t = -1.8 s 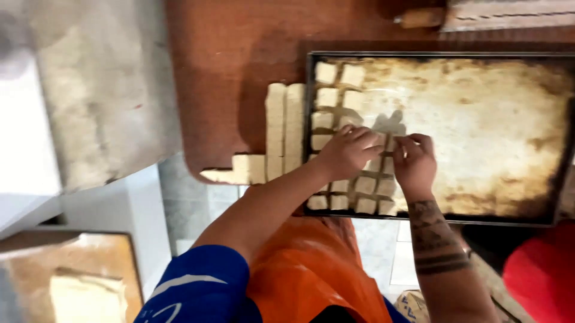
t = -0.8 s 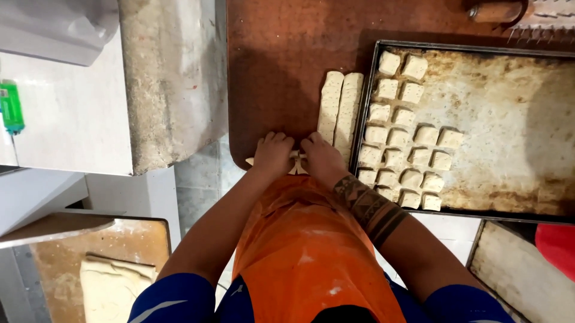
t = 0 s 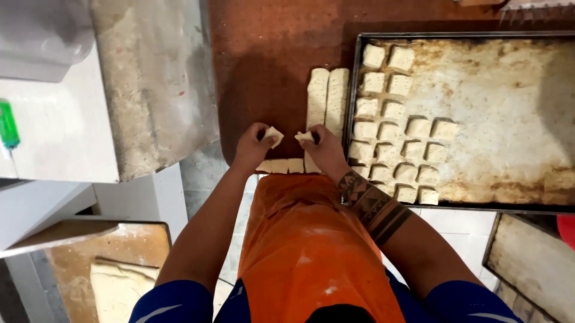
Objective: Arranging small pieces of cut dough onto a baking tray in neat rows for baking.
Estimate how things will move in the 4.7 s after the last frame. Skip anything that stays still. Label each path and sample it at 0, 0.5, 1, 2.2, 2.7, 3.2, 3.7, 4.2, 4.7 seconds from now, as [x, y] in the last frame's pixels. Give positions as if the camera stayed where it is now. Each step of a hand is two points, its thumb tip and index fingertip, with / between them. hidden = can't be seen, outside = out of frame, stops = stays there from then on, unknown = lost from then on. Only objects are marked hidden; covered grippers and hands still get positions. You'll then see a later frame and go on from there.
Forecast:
square dough piece: [273, 136] [390, 107] [421, 108] [427, 105] stops
square dough piece: [305, 136] [447, 114] [444, 110] [453, 107] stops
small tapered dough piece: [244, 163] [244, 163] [244, 163] hidden hidden [244, 157] [375, 104] [427, 86] [430, 84]
square dough piece: [264, 166] [264, 166] [264, 166] [261, 166] [259, 168] [269, 158] [441, 100] [446, 86] [458, 84]
left hand: [276, 137]/[270, 131] [394, 118]/[394, 105] [415, 108]/[418, 100] [255, 168]/[252, 154] [255, 169]/[255, 165] [250, 163]/[250, 152] [376, 109]/[374, 98] [415, 85]/[420, 85] [376, 66]/[376, 53]
right hand: [301, 141]/[308, 132] [450, 120]/[460, 105] [441, 113]/[442, 101] [274, 170]/[272, 157] [269, 172]/[267, 164] [275, 160]/[274, 153] [449, 112]/[453, 96] [452, 87]/[447, 79] [459, 101]/[455, 100]

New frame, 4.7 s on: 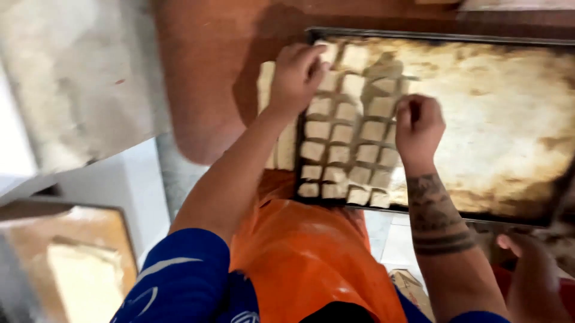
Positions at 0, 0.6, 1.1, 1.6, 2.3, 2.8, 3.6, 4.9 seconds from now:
square dough piece: [238, 159] [240, 159] [242, 164] [238, 151] [394, 64] [391, 56] stops
square dough piece: hidden [250, 159] [253, 164] [277, 151] [411, 68] [417, 59] stops
square dough piece: [268, 69] [268, 69] [268, 69] [268, 69] [268, 69] [268, 69] [275, 76] [397, 199]
square dough piece: [289, 71] [289, 71] [289, 71] [289, 71] [289, 71] [289, 71] [286, 77] [417, 204]
left hand: [325, 64]/[325, 50] [242, 163]/[241, 146] [240, 165]/[241, 160] [246, 159]/[245, 147] [375, 62]/[389, 60] [363, 62]/[370, 48] [278, 83]/[274, 76] [392, 199]/[391, 190]
right hand: [409, 105]/[406, 104] [253, 166]/[256, 155] [253, 169]/[255, 155] [273, 158]/[274, 145] [414, 66]/[411, 65] [411, 73]/[419, 58] [298, 78]/[299, 78] [413, 202]/[413, 193]

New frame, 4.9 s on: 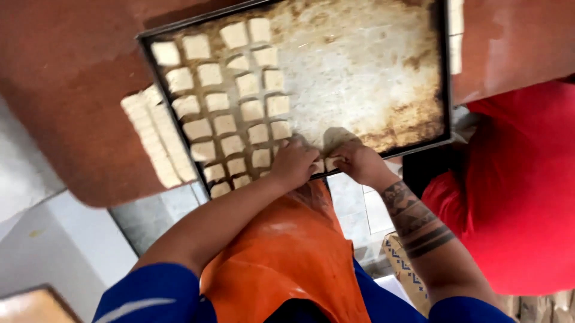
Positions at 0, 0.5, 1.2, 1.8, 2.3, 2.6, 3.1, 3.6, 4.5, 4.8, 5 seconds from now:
square dough piece: [131, 104] [131, 104] [131, 104] [131, 104] [131, 104] [131, 104] [142, 98] [152, 92] [314, 141] [311, 142] [308, 143]
square dough piece: [151, 95] [151, 95] [151, 95] [151, 95] [151, 95] [151, 95] [158, 96] [230, 76] [330, 138] stops
left hand: [317, 168]/[314, 160] [315, 162]/[309, 166] [314, 159]/[308, 163] [306, 149]/[302, 148] [219, 162]/[216, 164] [103, 100]/[83, 85] [172, 104]/[159, 96] [167, 98]/[157, 89] [314, 139]/[305, 136] [235, 125]/[227, 110] [155, 125]/[131, 96]
right hand: [334, 164]/[332, 155] [338, 158]/[343, 142] [322, 171]/[325, 162] [308, 168]/[313, 165] [311, 164]/[311, 158] [234, 144]/[238, 133] [175, 99]/[178, 93] [234, 85]/[231, 63] [329, 138]/[330, 130] [309, 131]/[302, 122] [194, 133]/[179, 119]

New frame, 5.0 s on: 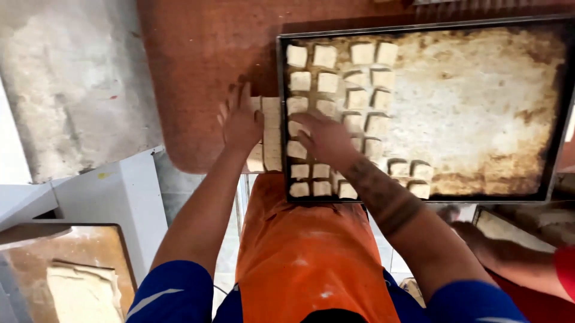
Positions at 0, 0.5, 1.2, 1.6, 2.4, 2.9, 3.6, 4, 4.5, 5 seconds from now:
square dough piece: [255, 105] [265, 106] [342, 123] [399, 153] stops
square dough piece: [270, 104] [321, 111] [395, 122] [422, 153] stops
square dough piece: hidden hidden [249, 119] [249, 119] [258, 122] [262, 124] [360, 115] [402, 129] stops
square dough piece: hidden hidden [267, 119] [267, 119] [267, 119] [333, 122] [422, 126] [421, 129] [427, 128] [427, 128]
left hand: [257, 115]/[247, 85] [264, 113]/[261, 105] [341, 130]/[340, 117] [392, 156]/[393, 147] [258, 132]/[255, 106] [264, 127]/[260, 119] [365, 123]/[364, 108] [394, 129]/[398, 123] [266, 127]/[254, 105] [266, 140]/[259, 125]
right hand: [298, 132]/[290, 116] [279, 112]/[284, 108] [394, 130]/[400, 113] [418, 156]/[418, 145] [280, 133]/[279, 125] [276, 127]/[279, 122] [424, 134]/[435, 122] [419, 131]/[421, 120] [333, 145]/[335, 130] [278, 138]/[282, 131]

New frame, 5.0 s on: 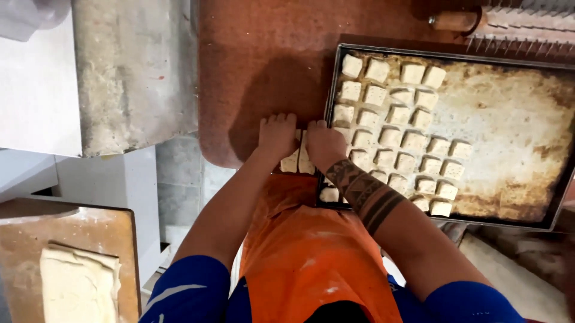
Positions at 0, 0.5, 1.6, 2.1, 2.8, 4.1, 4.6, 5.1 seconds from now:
square dough piece: [289, 128] [289, 126] [442, 126] [449, 128] stops
square dough piece: [308, 132] [307, 130] [454, 131] [471, 132] stops
square dough piece: hidden [289, 151] [289, 151] [289, 151] hidden [358, 124] [447, 108] [468, 108]
square dough piece: hidden [307, 153] [307, 153] [303, 154] [299, 155] [441, 131] [475, 112] [490, 112]
left hand: [295, 141]/[290, 125] [291, 128]/[285, 120] [430, 129]/[442, 116] [375, 104]/[383, 81] [293, 158]/[292, 147] [357, 128]/[356, 116] [435, 110]/[444, 101] [434, 96]/[434, 73]
right hand: [312, 141]/[316, 135] [310, 136]/[316, 127] [455, 131]/[460, 122] [409, 156]/[410, 147] [310, 161]/[313, 158] [430, 135]/[436, 126] [459, 112]/[457, 101] [460, 112]/[480, 93]

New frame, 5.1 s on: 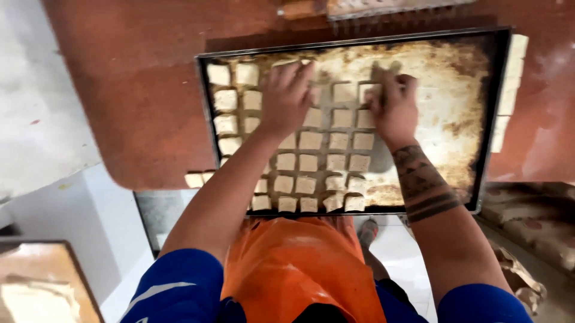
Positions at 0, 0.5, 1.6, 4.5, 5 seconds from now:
metal baking tray: [352, 126] [352, 126] [352, 126] [346, 138] [274, 148]
square dough piece: [194, 179] [209, 174] hidden [349, 47] [349, 47]
left hand: [317, 88]/[313, 63] [213, 179]/[210, 163] [227, 189]/[214, 185] [191, 168]/[213, 189] unknown
right hand: [369, 96]/[383, 73] [261, 178]/[252, 170] [226, 191]/[231, 187] [491, 178]/[474, 181] [440, 188]/[418, 194]

